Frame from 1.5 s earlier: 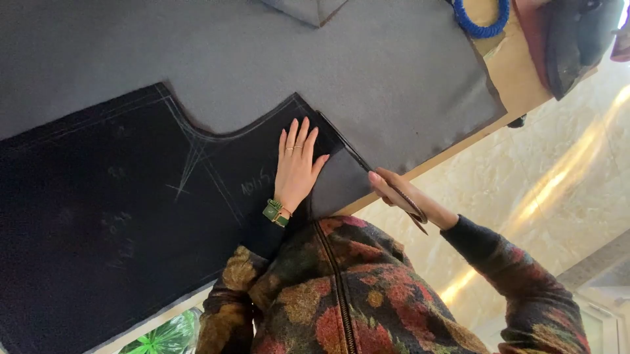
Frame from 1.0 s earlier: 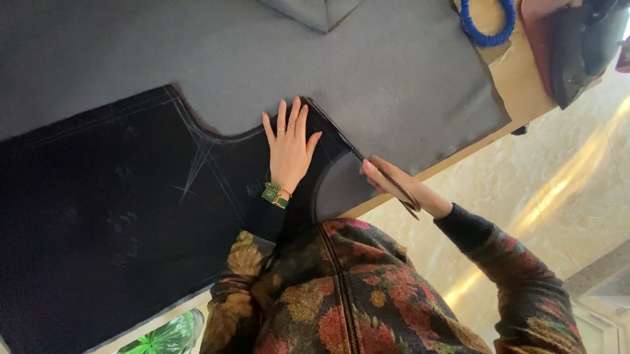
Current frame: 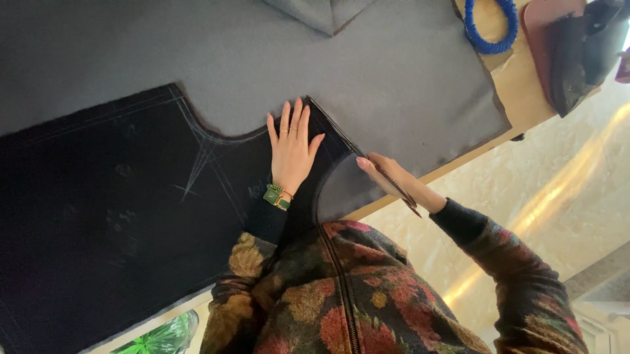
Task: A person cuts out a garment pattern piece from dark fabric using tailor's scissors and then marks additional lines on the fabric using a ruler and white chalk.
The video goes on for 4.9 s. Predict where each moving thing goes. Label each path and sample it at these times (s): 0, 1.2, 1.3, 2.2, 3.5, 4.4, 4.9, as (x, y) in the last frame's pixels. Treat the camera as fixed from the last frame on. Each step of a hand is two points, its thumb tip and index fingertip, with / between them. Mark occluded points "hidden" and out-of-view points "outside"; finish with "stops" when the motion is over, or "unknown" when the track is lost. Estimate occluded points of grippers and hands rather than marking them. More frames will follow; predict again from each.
tailor's scissors: (360, 155) (377, 184) (385, 178) (379, 192) (363, 202) (363, 212) (346, 231)
left hand: (325, 133)/(308, 106) (302, 237)/(290, 211) (303, 252)/(292, 223) (304, 249)/(302, 239) (312, 234)/(314, 229) (315, 235)/(316, 232) (319, 236)/(317, 234)
right hand: (360, 156)/(367, 172) (372, 198)/(383, 194) (380, 192)/(393, 185) (389, 195)/(381, 189) (374, 201)/(373, 205) (369, 213)/(387, 208) (343, 231)/(363, 226)

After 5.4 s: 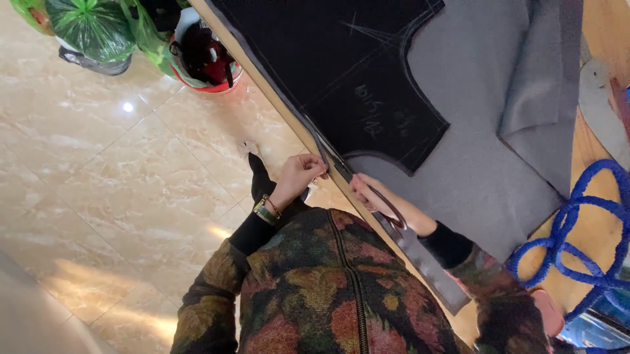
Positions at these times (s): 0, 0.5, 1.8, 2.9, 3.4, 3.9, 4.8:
tailor's scissors: (348, 172) (340, 159) (310, 119) (296, 103) (289, 95) (278, 81) (266, 62)
thin grey fabric strip: (323, 155) (317, 148) (304, 139) (252, 68) (249, 56) (248, 55) (243, 52)
left hand: (328, 167)/(328, 167) (325, 170)/(326, 170) (317, 174)/(317, 176) (278, 113)/(255, 89) (256, 74)/(253, 72) (254, 77)/(251, 76) (255, 83)/(251, 81)
right hand: (354, 173)/(357, 193) (343, 162)/(348, 180) (311, 115)/(314, 140) (294, 104)/(304, 128) (292, 93)/(300, 119) (279, 78)/(287, 107) (265, 62)/(276, 90)

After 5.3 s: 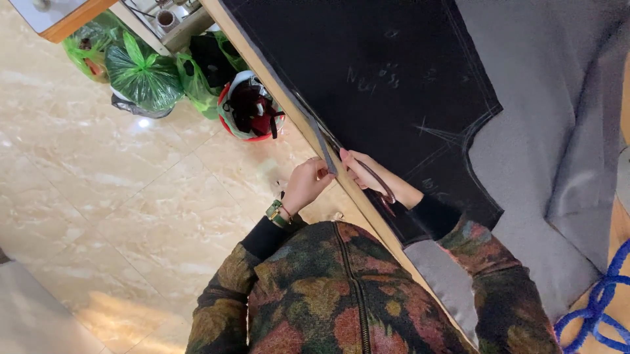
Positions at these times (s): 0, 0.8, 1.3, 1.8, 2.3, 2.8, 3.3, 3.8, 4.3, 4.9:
tailor's scissors: (339, 148) (329, 136) (317, 120) (314, 118) (307, 105) (304, 104) (312, 104) (302, 93) (297, 92) (287, 76)
thin grey fabric strip: (325, 149) (323, 150) (319, 147) (312, 143) (308, 136) (265, 93) (270, 76) stops
left hand: (334, 178)/(329, 176) (334, 181)/(327, 180) (333, 182)/(325, 182) (332, 184)/(321, 183) (327, 184)/(318, 182) (261, 110)/(261, 110) (286, 75)/(273, 79) (279, 85)/(274, 93) (280, 87)/(273, 94) (283, 92)/(277, 95)
right hand: (340, 149)/(344, 170) (329, 137)/(338, 157) (317, 118)/(324, 144) (309, 121)/(322, 145) (304, 104)/(316, 126) (303, 107)/(311, 128) (311, 105)/(316, 128) (299, 88)/(305, 115) (297, 94)/(306, 116) (285, 77)/(299, 101)

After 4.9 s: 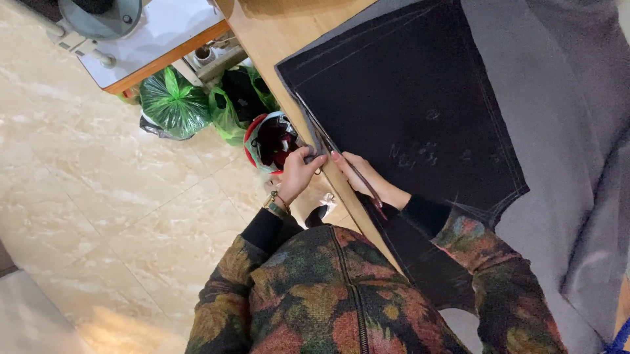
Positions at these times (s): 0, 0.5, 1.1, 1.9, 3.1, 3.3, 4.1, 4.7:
tailor's scissors: (333, 148) (324, 133) (318, 126) (315, 124) (308, 118) (308, 118) (344, 136) (365, 189)
thin grey fabric strip: (317, 147) (317, 145) (315, 144) (314, 145) (313, 148) (314, 149) (275, 133) (279, 131)
left hand: (325, 158)/(318, 159) (327, 159)/(321, 157) (327, 161)/(323, 158) (328, 161)/(322, 159) (325, 163)/(320, 161) (326, 163)/(321, 161) (272, 158)/(266, 155) (279, 135)/(273, 124)
right hand: (333, 151)/(340, 170) (323, 135)/(328, 156) (315, 128)/(321, 146) (313, 126)/(321, 146) (308, 117)/(312, 142) (307, 117)/(312, 142) (351, 136)/(340, 156) (366, 200)/(357, 197)

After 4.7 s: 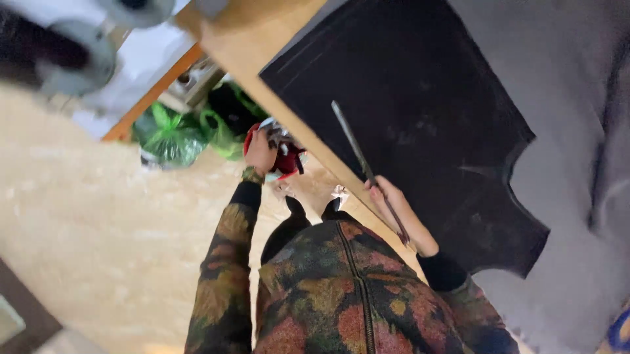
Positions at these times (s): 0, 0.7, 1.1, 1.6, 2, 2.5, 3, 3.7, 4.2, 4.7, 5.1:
tailor's scissors: (369, 174) (483, 245) (555, 292) (563, 310) (542, 329) (561, 328) (600, 295) (609, 297) (614, 282) (609, 265) (596, 261)
left hand: (274, 141)/(266, 132) (450, 224)/(465, 203) (514, 246)/(529, 220) (523, 253)/(522, 235) (517, 244)/(517, 236) (535, 250)/(541, 232) (544, 252)/(548, 233) (520, 241)/(521, 232) (537, 242)/(552, 234) stops
right hand: (372, 185)/(363, 184) (487, 253)/(465, 248) (562, 298)/(537, 292) (573, 317)/(544, 320) (551, 333)/(528, 335) (577, 334)/(541, 341) (626, 294)/(575, 307) outside/(594, 320) outside/(609, 305) (624, 278)/(612, 286) (614, 274)/(584, 270)

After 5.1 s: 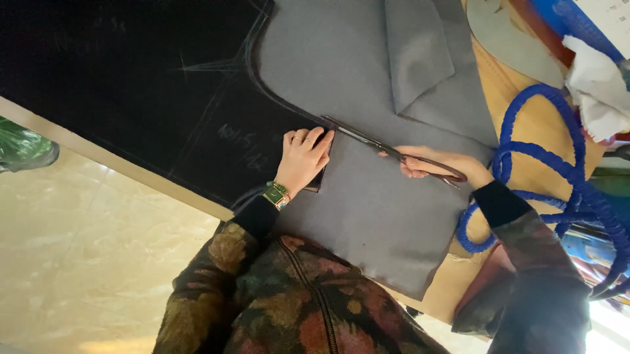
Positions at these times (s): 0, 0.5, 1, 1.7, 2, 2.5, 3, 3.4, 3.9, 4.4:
tailor's scissors: (390, 151) (387, 149) (384, 148) (370, 141) (361, 140) (340, 133) (328, 132) (321, 133) (311, 134) (316, 140)
left hand: (323, 146)/(334, 134) (322, 148)/(334, 135) (322, 147)/(335, 134) (320, 148)/(332, 135) (320, 146)/(331, 134) (322, 149)/(329, 139) (259, 106)/(253, 84) (263, 107)/(257, 84) (251, 84)/(249, 63) (251, 85)/(250, 64)
right hand: (402, 161)/(387, 166) (397, 155)/(402, 169) (389, 154)/(403, 167) (370, 149)/(385, 156) (365, 144)/(385, 156) (346, 140)/(360, 155) (335, 140)/(348, 155) (324, 138)/(341, 155) (310, 139)/(331, 157) (319, 148)/(324, 164)

